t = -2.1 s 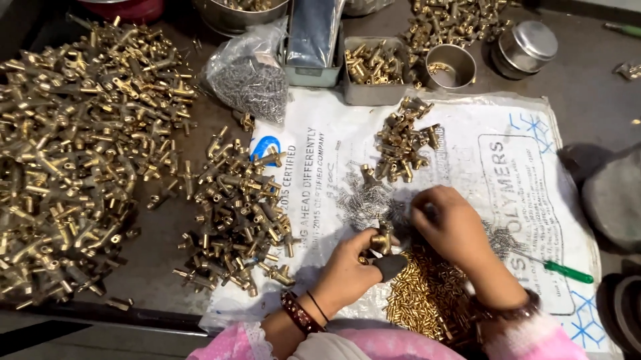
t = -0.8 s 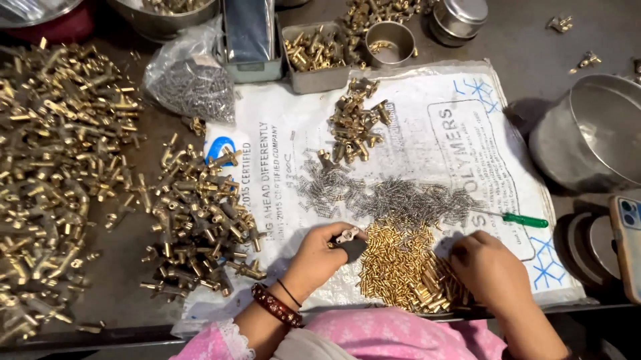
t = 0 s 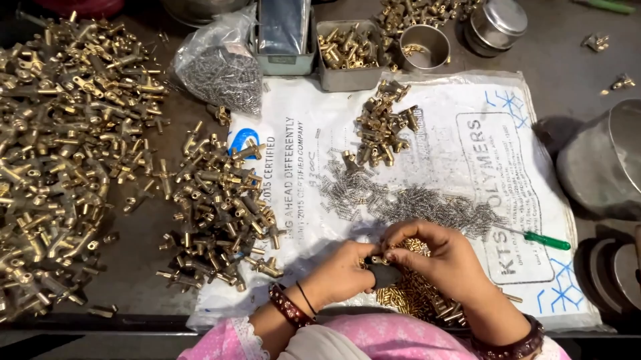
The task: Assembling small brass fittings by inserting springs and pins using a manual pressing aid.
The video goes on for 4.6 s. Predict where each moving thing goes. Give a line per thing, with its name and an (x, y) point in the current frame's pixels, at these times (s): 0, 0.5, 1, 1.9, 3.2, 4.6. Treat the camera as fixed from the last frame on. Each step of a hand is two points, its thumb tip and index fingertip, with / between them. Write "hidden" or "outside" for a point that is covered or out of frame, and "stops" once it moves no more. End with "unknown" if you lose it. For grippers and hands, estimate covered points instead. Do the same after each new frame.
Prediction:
brass fitting: (380, 259) (364, 273) (350, 239) (355, 252) hidden hidden
small heap of brass fittings: (385, 125) (385, 125) (385, 125) (385, 125) (380, 109) (406, 156)
left hand: (388, 276)/(396, 266) (385, 255)/(390, 267) (349, 213)/(367, 233) (350, 236)/(366, 239) (374, 245)/(383, 248) (368, 231)/(391, 241)
right hand: (394, 256)/(390, 244) (393, 262)/(389, 247) (387, 246)/(388, 237) (373, 248)/(376, 238) (377, 148)/(376, 138) (428, 235)/(423, 214)

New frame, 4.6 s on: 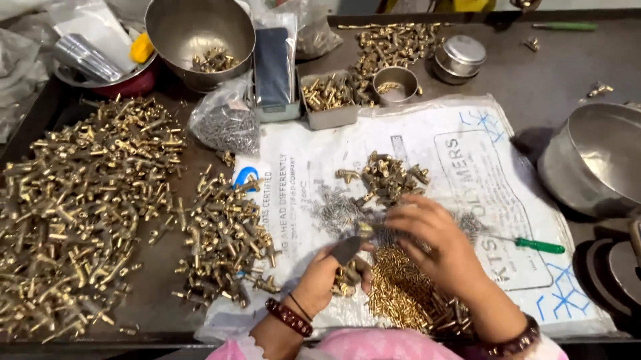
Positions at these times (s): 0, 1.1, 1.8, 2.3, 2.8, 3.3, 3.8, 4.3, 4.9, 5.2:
brass fitting: (375, 231) (326, 242) (349, 257) (319, 261) (275, 254) (328, 299) (378, 252) (430, 241) (393, 299) (394, 319)
left hand: (352, 246)/(373, 254) (330, 250)/(344, 237) (355, 270)/(364, 258) (331, 271)/(336, 252) (269, 279)/(278, 257) (337, 315)/(345, 304) (380, 269)/(395, 256) (430, 255)/(447, 248) (390, 322)/(411, 304) (387, 343)/(409, 325)
right hand: (402, 244)/(392, 224) (353, 216)/(346, 209) (356, 226)/(349, 215) (395, 255)/(384, 247) (468, 281)/(461, 268) (456, 288)/(456, 281) (458, 290)/(458, 279) (467, 247)/(462, 233) (445, 296)/(437, 278) (416, 311)/(407, 298)

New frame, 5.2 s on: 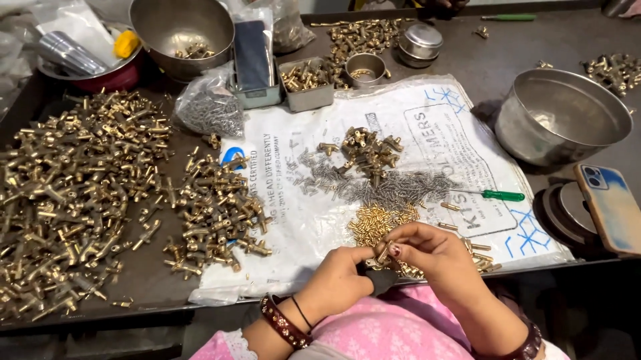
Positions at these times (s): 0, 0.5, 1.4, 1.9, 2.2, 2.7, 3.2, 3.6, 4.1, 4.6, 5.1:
brass fitting: (379, 262) (347, 179) (350, 205) (357, 218) (357, 223) hidden hidden hidden hidden hidden hidden
brass fitting: hidden hidden hidden hidden hidden (370, 175) (361, 208) (360, 209) (362, 217) (354, 202) (372, 219)
left hand: (374, 284)/(392, 266) (344, 168)/(358, 183) (344, 188)/(356, 199) (351, 201)/(362, 210) (362, 195)/(368, 217) (352, 209)/(363, 192) (367, 221)/(376, 210) (361, 220)/(370, 210) (367, 229)/(375, 218) (359, 213)/(370, 202) (365, 236)/(378, 218)
right hand: (397, 249)/(388, 240) (391, 182)/(388, 177) (366, 205)/(361, 194) (360, 205)/(359, 195) (369, 215)/(376, 209) (374, 176)/(379, 166) (457, 170)/(457, 162) (409, 170)/(404, 166) (371, 209)/(371, 201) (447, 212)/(451, 204) (392, 207)/(388, 189)

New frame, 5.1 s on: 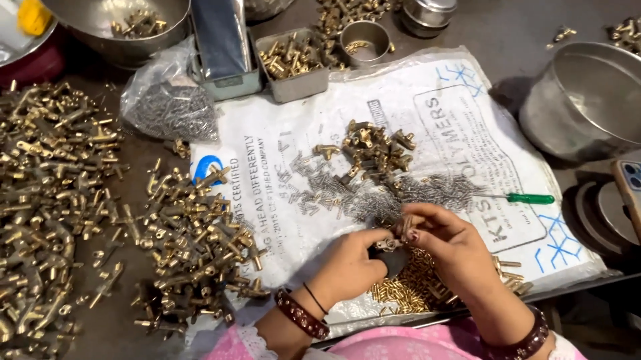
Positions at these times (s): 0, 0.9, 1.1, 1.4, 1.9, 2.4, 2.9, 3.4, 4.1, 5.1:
brass fitting: (387, 244) (356, 230) (342, 220) (345, 225) (358, 243) (365, 242) (368, 243) (368, 228) hidden hidden
brass fitting: hidden hidden hidden hidden hidden hidden hidden hidden (380, 175) (376, 238)
left hand: (380, 268)/(393, 241) (363, 214)/(377, 237) (342, 206)/(358, 208) (344, 208)/(358, 215) (350, 219)/(357, 226) (362, 222)/(375, 232) (367, 221)/(376, 233) (362, 225)/(371, 236) (368, 230)/(382, 219) (383, 257)/(388, 238)
right hand: (413, 234)/(406, 210) (414, 212)/(411, 202) (380, 246)/(376, 238) (377, 253)/(370, 243) (370, 238)/(374, 226) (381, 241)/(383, 230) (378, 247)/(382, 235) (431, 174)/(430, 168) (380, 183)/(377, 170) (395, 239)/(391, 232)

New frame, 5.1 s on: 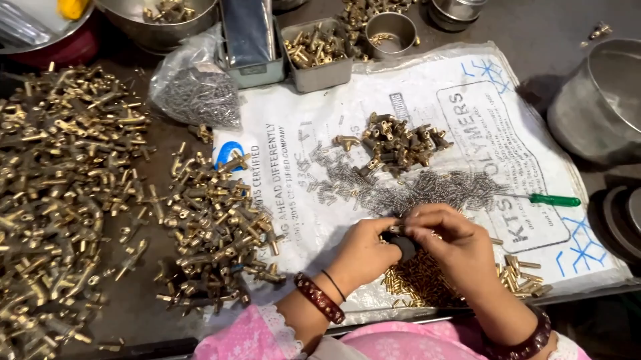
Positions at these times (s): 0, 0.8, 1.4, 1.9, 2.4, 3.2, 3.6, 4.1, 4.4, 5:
brass fitting: (396, 230) (365, 245) (370, 278) (365, 303) (352, 292) (367, 275) (379, 254) hidden hidden hidden
brass fitting: hidden hidden hidden hidden hidden hidden hidden (412, 168) (391, 194) (349, 201)
left hand: (403, 249)/(408, 230) (376, 260)/(390, 243) (375, 299)/(387, 279) (372, 288)/(389, 291) (357, 265)/(369, 279) (364, 247)/(381, 255) (378, 230)/(395, 229) (372, 217)/(382, 235) (363, 204)/(387, 215) (353, 222)/(359, 193)
right hand: (416, 232)/(412, 224) (476, 233)/(469, 221) (385, 265)/(378, 263) (384, 286)/(373, 278) (391, 243)/(382, 235) (384, 275)/(383, 259) (396, 247)/(398, 236) (404, 173)/(408, 158) (408, 188)/(404, 174) (370, 253)/(369, 233)

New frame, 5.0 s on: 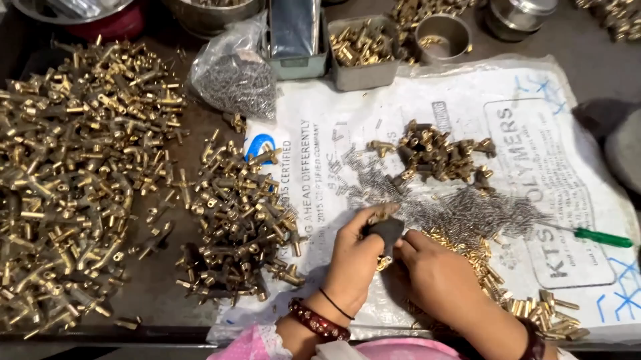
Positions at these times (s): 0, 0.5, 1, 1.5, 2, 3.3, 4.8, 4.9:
brass fitting: (384, 212) (421, 257) (401, 237) (414, 250) (425, 274) (389, 247) hidden hidden
left hand: (385, 234)/(395, 205) (431, 272)/(441, 253) (402, 253)/(415, 237) (405, 268)/(427, 253) (430, 295)/(432, 281) (387, 217)/(406, 229) (334, 216)/(322, 185) (327, 226)/(315, 201)
right hand: (397, 268)/(398, 246) (448, 263)/(449, 253) (527, 263)/(531, 252) (509, 263)/(495, 236) (450, 267)/(441, 258) (432, 241)/(430, 232) (437, 272)/(437, 256) (424, 274)/(424, 264)

